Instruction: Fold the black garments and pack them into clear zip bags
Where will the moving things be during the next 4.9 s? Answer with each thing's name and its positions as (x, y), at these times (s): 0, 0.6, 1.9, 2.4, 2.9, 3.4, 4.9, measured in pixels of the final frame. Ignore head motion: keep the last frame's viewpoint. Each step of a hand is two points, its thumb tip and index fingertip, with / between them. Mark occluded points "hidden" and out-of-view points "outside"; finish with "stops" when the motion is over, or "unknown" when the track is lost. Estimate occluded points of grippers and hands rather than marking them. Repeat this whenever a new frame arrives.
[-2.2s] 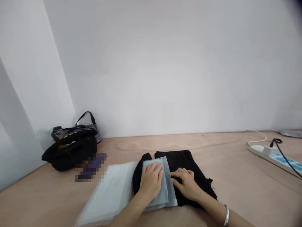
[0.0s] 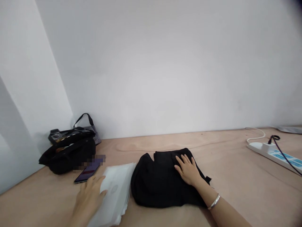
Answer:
left hand: (104, 187)/(106, 178) (178, 185)/(174, 172) (163, 186)/(153, 164) (176, 170)/(168, 158) (159, 166)/(156, 158) (165, 170)/(157, 160) (144, 187)/(158, 184)
right hand: (176, 165)/(177, 156) (188, 163)/(192, 159) (180, 165)/(177, 161) (195, 169)/(184, 159) (184, 165)/(179, 158) (176, 173)/(175, 163) (201, 193)/(197, 193)

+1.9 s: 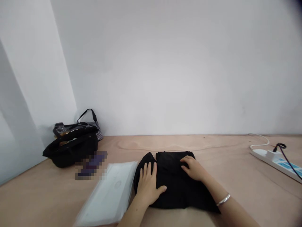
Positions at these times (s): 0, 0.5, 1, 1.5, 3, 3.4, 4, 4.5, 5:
left hand: (165, 187)/(155, 164) (179, 171)/(171, 158) (163, 166)/(159, 158) (167, 171)/(159, 160) (147, 187)/(161, 184) (165, 180)/(167, 172) (171, 197)/(168, 176) (169, 195)/(167, 174) (168, 199)/(167, 178)
right hand: (183, 167)/(180, 162) (198, 172)/(187, 161) (186, 167)/(181, 160) (179, 174)/(178, 164) (204, 196)/(200, 197) (181, 183)/(179, 177) (177, 160)/(174, 158) (175, 153)/(173, 152) (160, 151)/(162, 151)

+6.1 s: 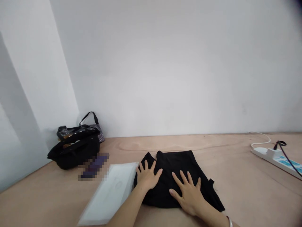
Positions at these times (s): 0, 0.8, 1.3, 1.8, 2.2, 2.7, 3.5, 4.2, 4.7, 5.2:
stack of black balaclavas: (174, 180) (173, 179) (168, 155) (166, 145) stops
black balaclava: hidden hidden hidden hidden hidden (167, 145) (174, 188) stops
left hand: (162, 168)/(153, 161) (158, 206)/(165, 188) (156, 174)/(162, 159) (157, 152)/(158, 147) (157, 152)/(159, 149) (157, 152)/(160, 152) (165, 220)/(172, 211) (171, 191)/(166, 177) (172, 176)/(163, 167) (177, 190)/(172, 172)
right hand: (170, 190)/(173, 173) (179, 209)/(179, 192) (173, 172)/(172, 164) (173, 156)/(171, 147) (175, 154)/(173, 150) (181, 154)/(177, 153) (195, 209)/(194, 207) (179, 173)/(181, 162) (181, 169)/(185, 159) (179, 185)/(178, 169)

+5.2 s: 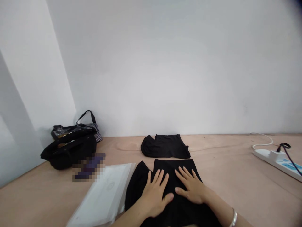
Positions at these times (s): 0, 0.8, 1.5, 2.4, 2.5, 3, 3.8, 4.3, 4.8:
black balaclava: (171, 192) (172, 195) (172, 193) (167, 173) (167, 173) (167, 175) (169, 175) (179, 175) (179, 174)
left hand: (174, 194)/(170, 175) (167, 204)/(160, 181) (151, 216)/(159, 216) (158, 163)/(159, 161) (161, 170)/(159, 162) (161, 176)/(158, 165) (140, 173)/(142, 161) (170, 175)/(176, 168) (178, 186)/(176, 168)
right hand: (177, 189)/(176, 171) (182, 207)/(176, 181) outside/(199, 223) (179, 166)/(175, 161) (171, 174)/(169, 164) (172, 180)/(172, 167) (158, 177)/(159, 165) (190, 171)/(185, 165) (189, 172)/(185, 164)

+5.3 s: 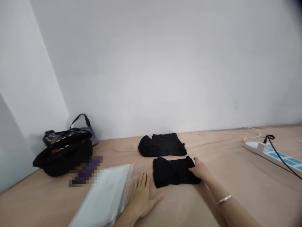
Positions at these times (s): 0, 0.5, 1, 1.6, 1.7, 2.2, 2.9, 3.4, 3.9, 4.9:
black balaclava: (176, 172) (163, 171) (167, 172) (168, 173) (166, 173) (165, 173) (167, 179) (167, 181) (172, 176) (178, 171)
clear zip bag with printed logo: hidden hidden hidden hidden hidden hidden hidden hidden (107, 192) (151, 181)
left hand: (161, 195)/(149, 175) (162, 202)/(148, 176) (162, 204)/(148, 175) (166, 185)/(167, 172) (165, 185)/(165, 172) (166, 190)/(164, 170) (160, 173)/(163, 166) (163, 182)/(162, 168) (139, 172)/(139, 168) (161, 171)/(162, 175)
right hand: (192, 168)/(193, 158) (161, 165)/(161, 152) (174, 183)/(159, 162) (174, 187)/(167, 171) (173, 186)/(166, 171) (178, 175)/(169, 167) (172, 174)/(169, 164) (171, 184)/(166, 170) (178, 174)/(174, 170) (173, 175)/(170, 165)

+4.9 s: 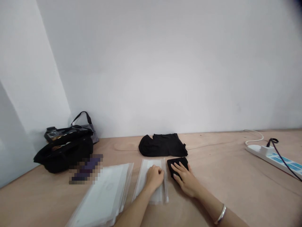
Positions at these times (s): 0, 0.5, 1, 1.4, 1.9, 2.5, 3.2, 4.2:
black balaclava: (179, 172) (178, 175) (176, 181) (174, 192) (170, 189) (167, 187) (167, 184) (167, 178)
clear zip bag with printed logo: (151, 181) (153, 182) (152, 181) (155, 172) (155, 170) (160, 170) (162, 170) (164, 170)
left hand: (161, 171)/(162, 175) (163, 171)/(165, 175) (163, 168)/(165, 172) (168, 175)/(170, 178) (166, 179)/(170, 172) (164, 193)/(168, 175) (165, 187)/(167, 175) (164, 189)/(168, 175)
right hand: (174, 175)/(170, 166) (170, 178)/(166, 166) (165, 185)/(163, 170) (175, 183)/(177, 173) (178, 203)/(167, 165) (174, 197)/(169, 171) (174, 187)/(169, 171) (179, 183)/(176, 178)

